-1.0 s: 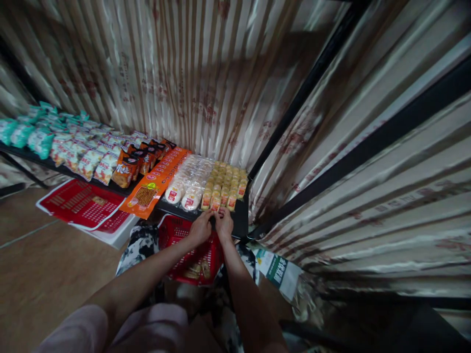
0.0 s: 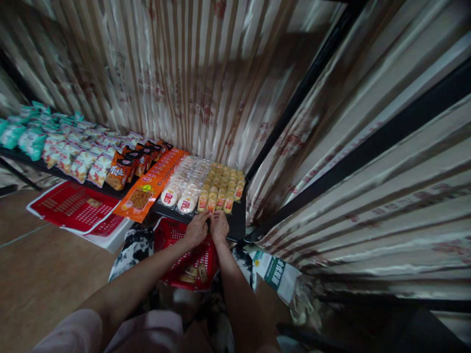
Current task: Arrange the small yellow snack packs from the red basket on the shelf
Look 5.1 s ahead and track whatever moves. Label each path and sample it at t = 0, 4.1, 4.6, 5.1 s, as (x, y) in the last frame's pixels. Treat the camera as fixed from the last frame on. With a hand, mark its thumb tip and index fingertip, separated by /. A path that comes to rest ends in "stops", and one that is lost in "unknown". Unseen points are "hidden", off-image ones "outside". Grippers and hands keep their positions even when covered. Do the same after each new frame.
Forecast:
small yellow snack pack: hidden (187, 259) (189, 254) (192, 250)
left hand: (204, 225)/(212, 216) (178, 261)/(182, 262) (180, 261)/(185, 253) (186, 261)/(189, 246)
right hand: (213, 214)/(214, 214) (197, 254)/(192, 250) unknown

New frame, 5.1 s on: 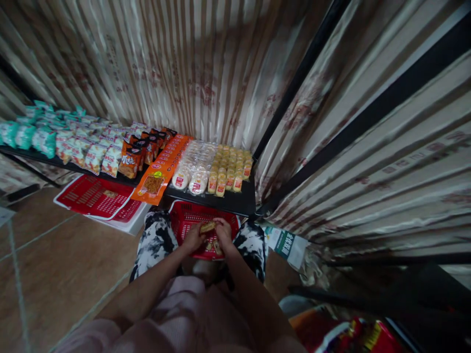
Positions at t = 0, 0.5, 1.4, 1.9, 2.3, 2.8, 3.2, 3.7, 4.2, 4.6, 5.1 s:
small yellow snack pack: (208, 227) (207, 227) (211, 225) (211, 225) (216, 223) (226, 209) (234, 196) (233, 189) stops
left hand: (203, 237)/(205, 224) (205, 232)/(206, 228) (206, 229)/(208, 225) (205, 221)/(208, 222) (212, 217)/(215, 218) (221, 204)/(224, 205) (218, 207)/(226, 199) stops

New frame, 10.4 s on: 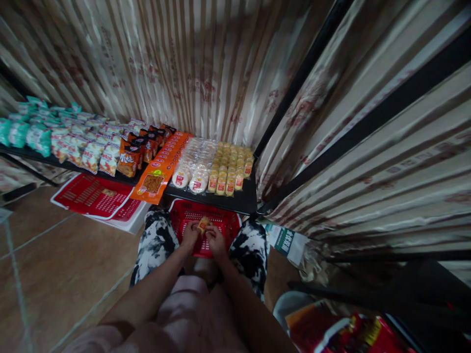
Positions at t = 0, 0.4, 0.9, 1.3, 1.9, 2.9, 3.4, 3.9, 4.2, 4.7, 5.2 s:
small yellow snack pack: (203, 225) (205, 223) (216, 220) (228, 213) (247, 193) (249, 175) (249, 174) (251, 166) (248, 163) stops
right hand: (207, 233)/(205, 230) (210, 228)/(209, 223) (214, 225)/(217, 222) (221, 221)/(225, 217) (234, 206)/(241, 202) (240, 189)/(244, 186) (242, 192)/(240, 188) (245, 196)/(240, 190) (251, 191)/(250, 187) (244, 184)/(245, 181) (243, 180)/(246, 179)

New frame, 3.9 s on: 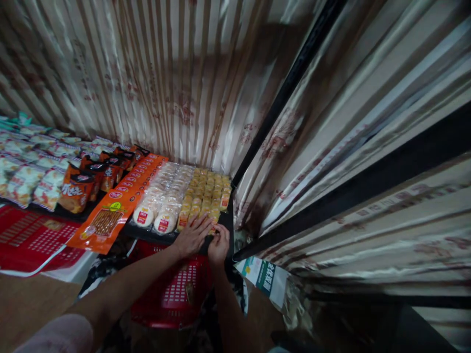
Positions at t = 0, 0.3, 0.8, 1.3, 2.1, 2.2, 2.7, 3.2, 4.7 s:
right hand: (218, 237)/(213, 228) (224, 231)/(223, 224) (217, 221)/(220, 214) (216, 217)/(221, 212) (228, 201)/(232, 196) (228, 199)/(231, 195) (226, 200)/(227, 196) stops

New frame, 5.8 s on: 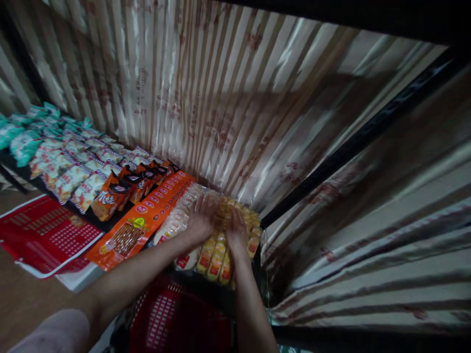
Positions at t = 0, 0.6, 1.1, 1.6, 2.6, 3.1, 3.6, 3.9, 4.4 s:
left hand: (214, 218)/(216, 205) (203, 201)/(204, 194) (204, 200)/(204, 193) (205, 199)/(206, 195) (205, 197)/(205, 191) (197, 205)/(197, 196) (196, 208)/(198, 201) (192, 208)/(194, 199) (180, 233)/(180, 218)
right hand: (231, 217)/(232, 208) (207, 201)/(210, 194) (208, 199)/(210, 194) (209, 198)/(210, 194) (210, 195)/(210, 194) (203, 204)/(205, 198) (200, 209)/(203, 202) (202, 211)/(205, 202) (185, 235)/(190, 222)

